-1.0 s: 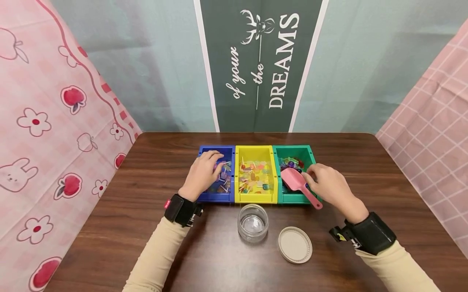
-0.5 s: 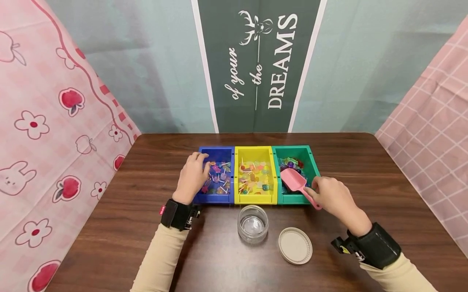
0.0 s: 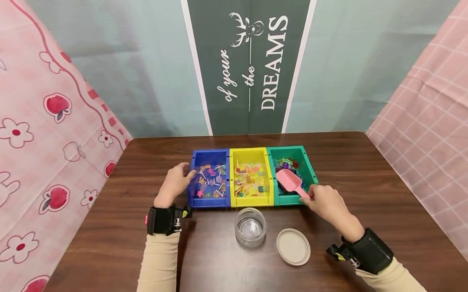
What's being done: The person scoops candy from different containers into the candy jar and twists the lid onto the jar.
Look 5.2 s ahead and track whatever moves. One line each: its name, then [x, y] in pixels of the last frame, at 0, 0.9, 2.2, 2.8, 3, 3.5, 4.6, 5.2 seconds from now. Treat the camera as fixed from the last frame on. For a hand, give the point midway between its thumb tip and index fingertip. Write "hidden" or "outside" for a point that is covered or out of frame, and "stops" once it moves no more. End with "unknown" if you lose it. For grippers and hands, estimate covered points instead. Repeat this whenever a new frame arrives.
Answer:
left hand: [194, 168] [197, 179] stops
right hand: [312, 203] [308, 187] [318, 184] [314, 184] [311, 183] [309, 185] [304, 190] [307, 189]

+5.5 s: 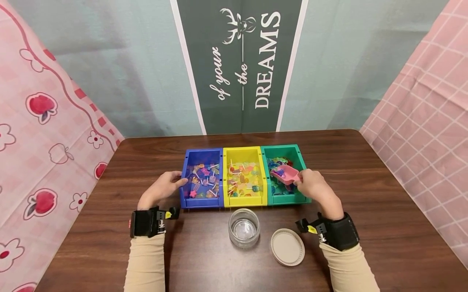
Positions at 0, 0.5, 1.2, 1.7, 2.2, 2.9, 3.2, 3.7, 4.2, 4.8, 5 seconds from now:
pink plastic scoop: [289, 175] [292, 171] [293, 171] [295, 171] [292, 175] [285, 185] [281, 192] [278, 203] [275, 212] stops
scoopful of colorful wrapped candies: [280, 172] [282, 168] [283, 168] [284, 169] [281, 173] [270, 186] [266, 194] [263, 208] [261, 219] [251, 223] [246, 228]
right hand: [303, 186] [307, 180] [309, 181] [312, 181] [312, 184] [303, 194] [299, 200] [297, 210] [293, 217] [290, 215] [290, 215]

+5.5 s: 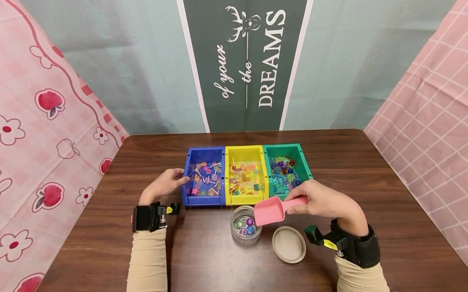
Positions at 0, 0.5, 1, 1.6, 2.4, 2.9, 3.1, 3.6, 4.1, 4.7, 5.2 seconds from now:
pink plastic scoop: [275, 210] [277, 209] [291, 203] [301, 189] [298, 185] [296, 184] [295, 184] [292, 182] [287, 181] [286, 176] [286, 176]
right hand: [292, 214] [294, 213] [309, 208] [317, 195] [313, 190] [312, 190] [311, 190] [307, 187] [301, 189] stops

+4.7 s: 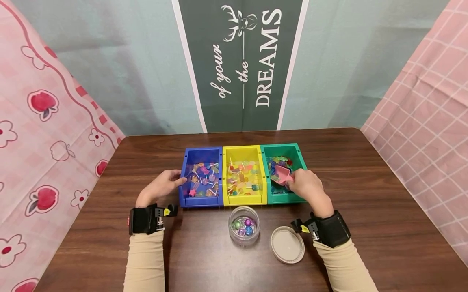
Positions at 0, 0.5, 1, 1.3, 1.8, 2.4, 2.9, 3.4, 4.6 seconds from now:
pink plastic scoop: [284, 176] [283, 175] [285, 176] [285, 176] [285, 172] [282, 170] [285, 170] [289, 169] [291, 167]
right hand: [295, 187] [296, 188] [295, 184] [296, 182] [297, 178] [293, 179] [297, 179] [303, 175] [306, 176]

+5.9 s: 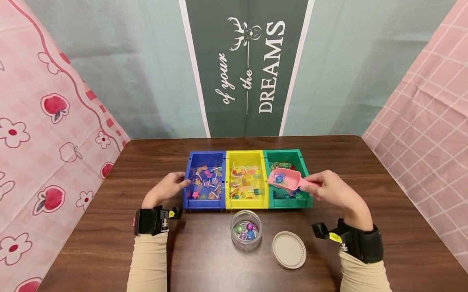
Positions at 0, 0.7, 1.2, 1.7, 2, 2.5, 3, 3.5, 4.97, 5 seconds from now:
pink plastic scoop: [290, 180] [283, 193] [278, 204] [274, 213] [273, 212] [273, 212] [276, 210] [285, 202] [296, 189] [296, 189]
scoopful of colorful wrapped candies: [279, 179] [272, 195] [266, 207] [264, 217] [259, 220] [246, 228] stops
right hand: [307, 190] [301, 201] [295, 212] [291, 219] [288, 216] [289, 214] [292, 212] [301, 205] [312, 194] [312, 194]

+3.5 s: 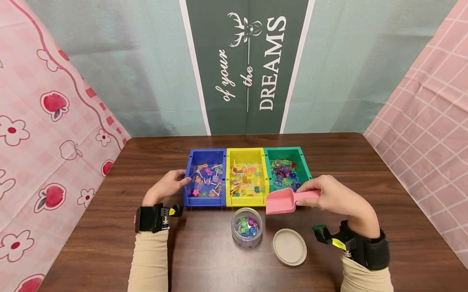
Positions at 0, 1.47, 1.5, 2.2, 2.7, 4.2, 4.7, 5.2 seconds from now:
pink plastic scoop: [286, 200] [297, 187] [297, 187] [294, 185] [290, 187] [286, 177] [286, 176] [286, 172]
right hand: [302, 203] [313, 192] [313, 192] [310, 191] [306, 192] [299, 188] [300, 185] [299, 180]

